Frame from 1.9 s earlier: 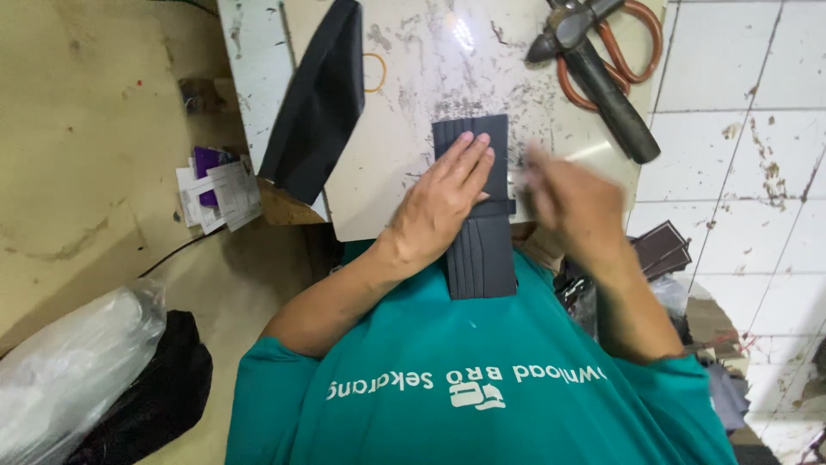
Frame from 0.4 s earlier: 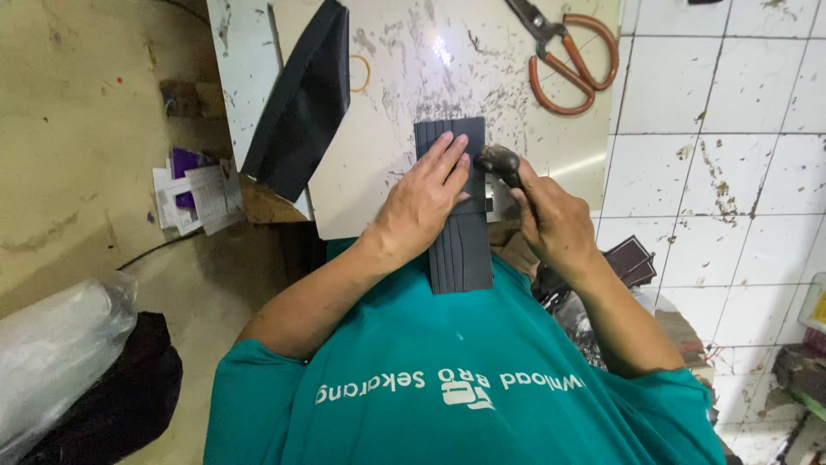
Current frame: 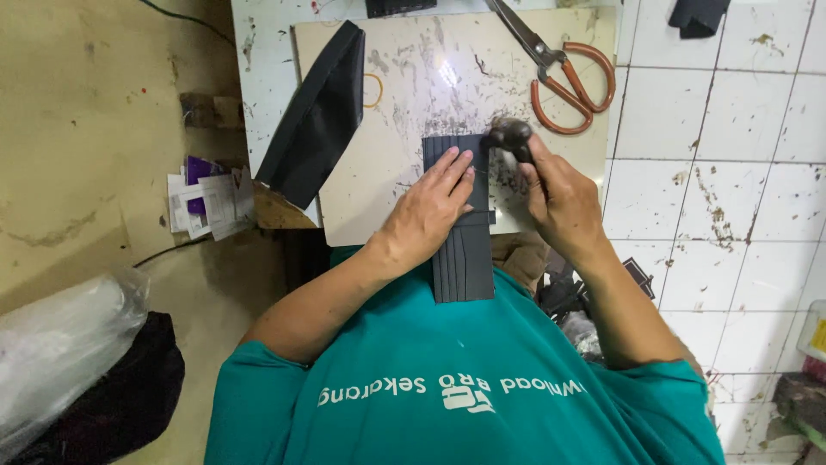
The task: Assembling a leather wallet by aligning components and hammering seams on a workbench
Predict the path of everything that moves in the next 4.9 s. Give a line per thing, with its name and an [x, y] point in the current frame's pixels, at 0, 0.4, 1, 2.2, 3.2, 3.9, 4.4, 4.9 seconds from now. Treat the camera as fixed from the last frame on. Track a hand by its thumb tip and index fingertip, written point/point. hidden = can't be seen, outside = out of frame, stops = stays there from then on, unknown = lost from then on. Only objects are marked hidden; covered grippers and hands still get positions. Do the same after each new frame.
black leather wallet: [460, 218] [459, 218] [456, 217] [463, 214] [449, 226] [434, 255] [438, 226] [447, 191]
dark metal hammer: [532, 161] [511, 152] [478, 154] [578, 115] stops
left hand: [472, 205]/[472, 173] [472, 203]/[472, 186] [467, 200]/[463, 189] [454, 186]/[472, 177] [418, 266]/[413, 267] [411, 226]/[401, 231] [436, 192]/[430, 190] [452, 108]/[440, 105]
right hand: [524, 168]/[527, 135] [498, 155]/[497, 117] [464, 155]/[457, 119] [562, 112]/[582, 77] [427, 291]/[421, 256] [404, 258]/[428, 229] [449, 238]/[459, 221] [488, 199]/[496, 171]

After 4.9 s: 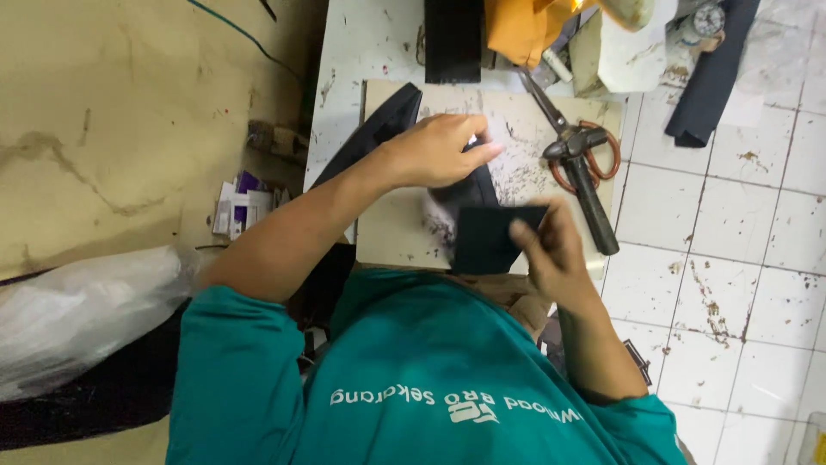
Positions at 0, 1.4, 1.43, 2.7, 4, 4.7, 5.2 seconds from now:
black leather wallet: [480, 220] [485, 210] [487, 209] [467, 240] stops
left hand: [494, 153]/[482, 152] [444, 202]/[443, 166] [445, 220]/[448, 190] [451, 200]/[449, 193] [457, 192]/[453, 182] stops
right hand: [515, 230]/[523, 208] [511, 226]/[515, 222] [512, 223]/[517, 219] [491, 216]/[494, 197] [488, 219]/[487, 197] [485, 224]/[482, 202] [497, 215]/[491, 201]

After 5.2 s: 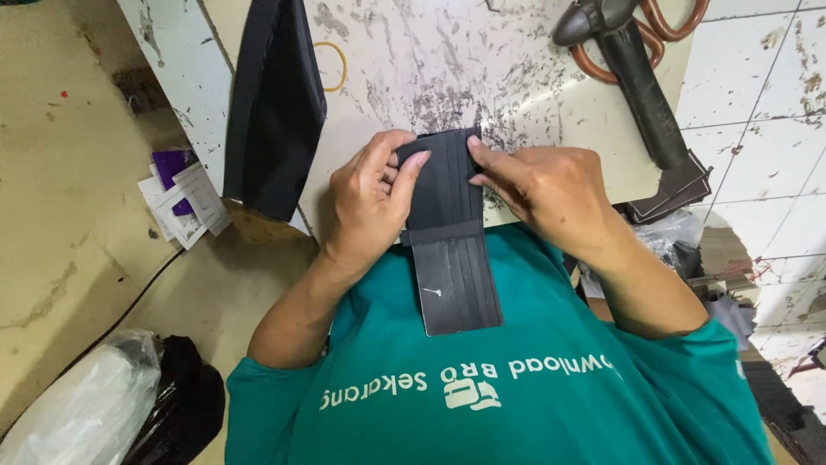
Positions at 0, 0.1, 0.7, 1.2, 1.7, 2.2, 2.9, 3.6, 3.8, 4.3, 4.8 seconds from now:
left hand: [420, 156]/[413, 140] [420, 156]/[412, 140] [407, 166]/[386, 136] [433, 208]/[428, 182] [403, 195]/[363, 145] [418, 226]/[402, 183] [413, 217]/[416, 210] [409, 207]/[401, 221] [409, 208]/[399, 220] [424, 207]/[422, 154] [421, 222]/[423, 156]
right hand: [485, 174]/[474, 147] [481, 180]/[475, 150] [478, 189]/[471, 154] [478, 185]/[472, 149] [478, 186]/[475, 151] [477, 188]/[471, 153] [479, 186]/[473, 151] [479, 183]/[471, 151] [477, 184]/[469, 151] stops

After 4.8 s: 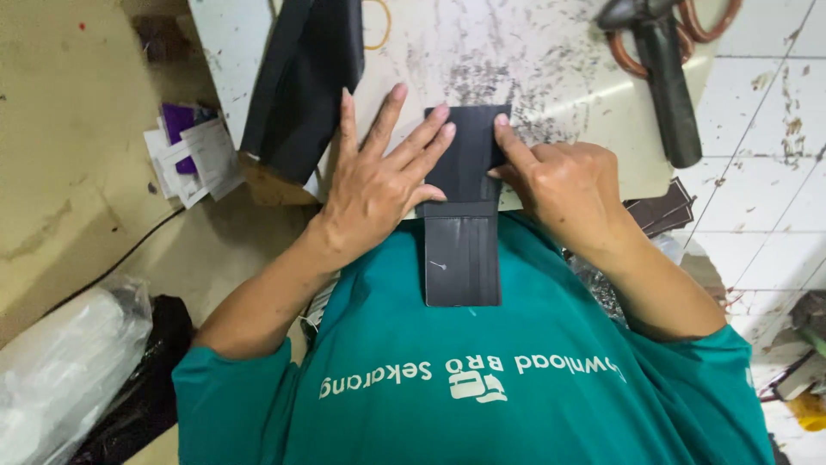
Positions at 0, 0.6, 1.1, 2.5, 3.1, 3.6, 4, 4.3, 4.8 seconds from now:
black leather wallet: [463, 207] [461, 206] [460, 210] [463, 202] [458, 212] [462, 208] [476, 266] [481, 185] [482, 214]
dark metal hammer: [662, 67] [683, 60] [555, 141] [477, 181] [480, 216] [596, 100] stops
left hand: [441, 197]/[457, 125] [487, 189]/[493, 146] [487, 191]/[491, 150] [520, 283]/[496, 208] [525, 315]/[497, 234] [475, 179]/[493, 115] [464, 241]/[468, 229] [369, 200]/[355, 197] [456, 265]/[453, 186]
right hand: [494, 165]/[500, 123] [660, 60]/[691, 9] [546, 154]/[551, 112] [456, 192]/[435, 159] [459, 238]/[442, 210] [573, 108]/[583, 71] [588, 209]/[560, 164] [527, 229]/[538, 175] [509, 247]/[512, 182]

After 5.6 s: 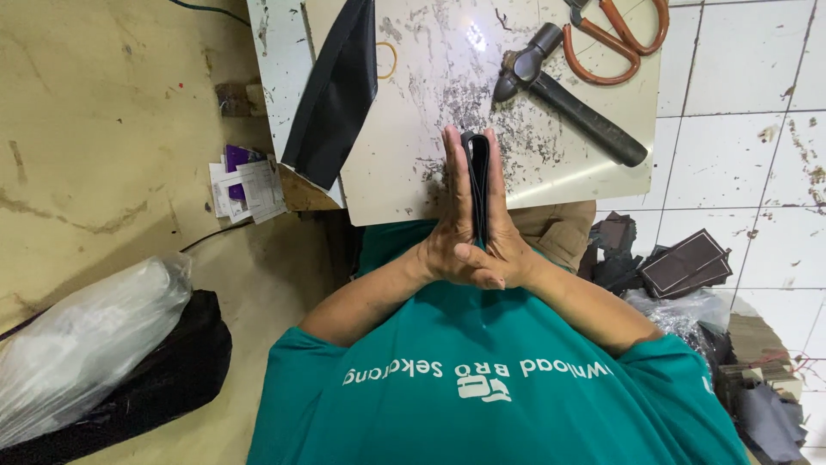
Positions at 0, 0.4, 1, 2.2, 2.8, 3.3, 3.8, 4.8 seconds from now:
black leather wallet: [478, 181] [478, 156] [441, 187] [435, 183] stops
dark metal hammer: [565, 102] [565, 102] [565, 102] [565, 102] [529, 113] [480, 169] [501, 170] [587, 135]
left hand: [503, 277]/[460, 153] [470, 217]/[439, 137] [430, 216]/[454, 197] [423, 186]/[433, 161] [450, 216]/[447, 191] [444, 216]/[442, 195] [443, 213]/[456, 197] [464, 212]/[470, 201]
right hand: [452, 246]/[496, 140] [482, 212]/[487, 165] [546, 197]/[522, 188] [472, 166]/[438, 151] [517, 119]/[518, 94] [464, 170]/[457, 137] [492, 171]/[482, 139] [554, 129]/[562, 99]

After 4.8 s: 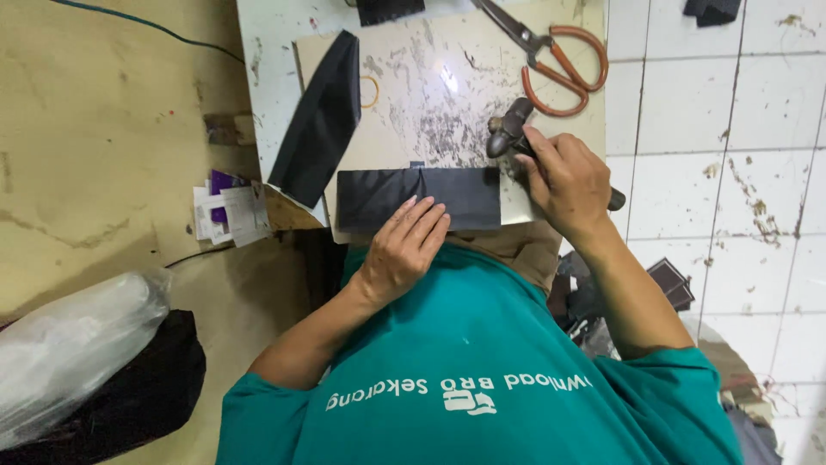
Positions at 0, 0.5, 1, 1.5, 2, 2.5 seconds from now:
black leather wallet: [418, 200] [437, 185] [446, 168] [457, 195] [467, 209] [474, 209]
left hand: [443, 229]/[449, 218] [444, 181]/[459, 170] [412, 189]/[420, 155] [469, 249]/[432, 156] [484, 277]/[456, 179] [492, 276]/[467, 183]
right hand: [520, 156]/[526, 130] [489, 203]/[475, 155] [488, 185]/[481, 160] [447, 246]/[476, 163] [450, 282]/[481, 179] [459, 282]/[485, 183]

